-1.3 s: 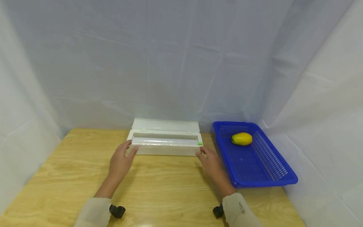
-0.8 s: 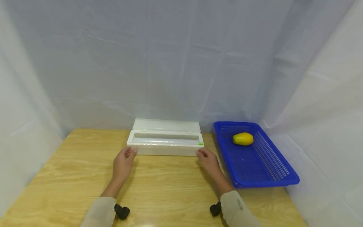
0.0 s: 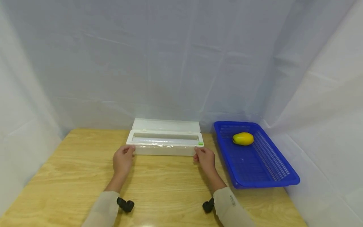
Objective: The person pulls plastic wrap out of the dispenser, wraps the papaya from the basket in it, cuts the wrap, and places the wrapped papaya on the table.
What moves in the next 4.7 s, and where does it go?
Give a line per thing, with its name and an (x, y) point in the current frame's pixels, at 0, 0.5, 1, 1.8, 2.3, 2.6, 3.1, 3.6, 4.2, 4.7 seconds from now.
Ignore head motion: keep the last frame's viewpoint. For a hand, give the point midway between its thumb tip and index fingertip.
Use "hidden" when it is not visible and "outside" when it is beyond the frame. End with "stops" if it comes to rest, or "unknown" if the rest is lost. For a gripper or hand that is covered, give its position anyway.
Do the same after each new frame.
clear plastic wrap: (165, 146) (165, 146) (165, 146) (165, 146) (165, 146) (165, 146) (166, 145) (165, 142) (165, 140) (166, 137)
left hand: (131, 145) (132, 146) (131, 146) (132, 147) (132, 144) (132, 144) (131, 144) (132, 142) (132, 134) (133, 129)
right hand: (190, 148) (190, 147) (190, 147) (190, 148) (190, 148) (190, 146) (190, 145) (191, 141) (191, 136) (191, 134)

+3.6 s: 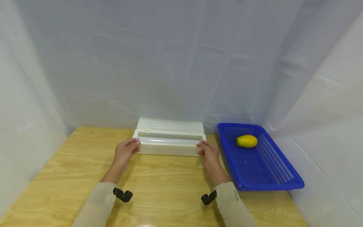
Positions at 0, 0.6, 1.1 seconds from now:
left hand: (136, 140) (136, 133) (137, 128)

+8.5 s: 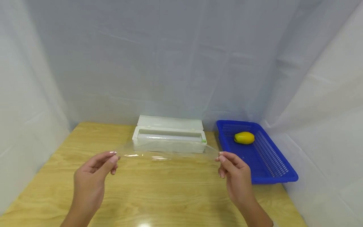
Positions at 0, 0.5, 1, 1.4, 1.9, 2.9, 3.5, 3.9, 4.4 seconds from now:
clear plastic wrap: (169, 150) (168, 165) (167, 177) (168, 182) (168, 181) (167, 177) stops
left hand: (114, 154) (116, 182) (121, 201) (121, 212) (123, 215) (125, 203) stops
right hand: (214, 154) (211, 175) (206, 197) (202, 208) (202, 209) (199, 197) (200, 199) (204, 193) (225, 154)

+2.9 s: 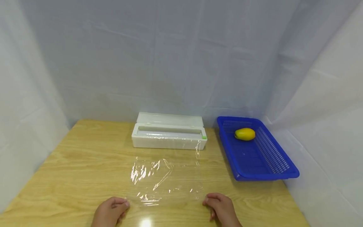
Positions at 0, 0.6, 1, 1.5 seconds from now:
right hand: (200, 195) (200, 196) (205, 190) (226, 151)

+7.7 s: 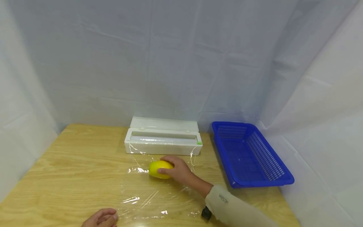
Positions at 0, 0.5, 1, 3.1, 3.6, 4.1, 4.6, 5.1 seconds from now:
clear plastic wrap: (160, 183) (160, 184) (160, 183) (161, 177) (161, 174) (161, 171) (162, 168) (162, 164)
left hand: (117, 210) (117, 210) (117, 210) (118, 196) (120, 192) (120, 180) (121, 166) (124, 154)

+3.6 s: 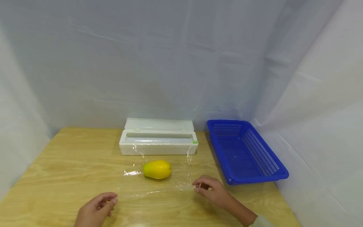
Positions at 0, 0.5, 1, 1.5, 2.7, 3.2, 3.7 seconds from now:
clear plastic wrap: (158, 175) (158, 172) (158, 169) (158, 165) (158, 162) stops
left hand: (116, 194) (116, 183) (117, 168) (119, 156) (124, 151) stops
right hand: (190, 184) (191, 170) (191, 160) (189, 152) (185, 150) stops

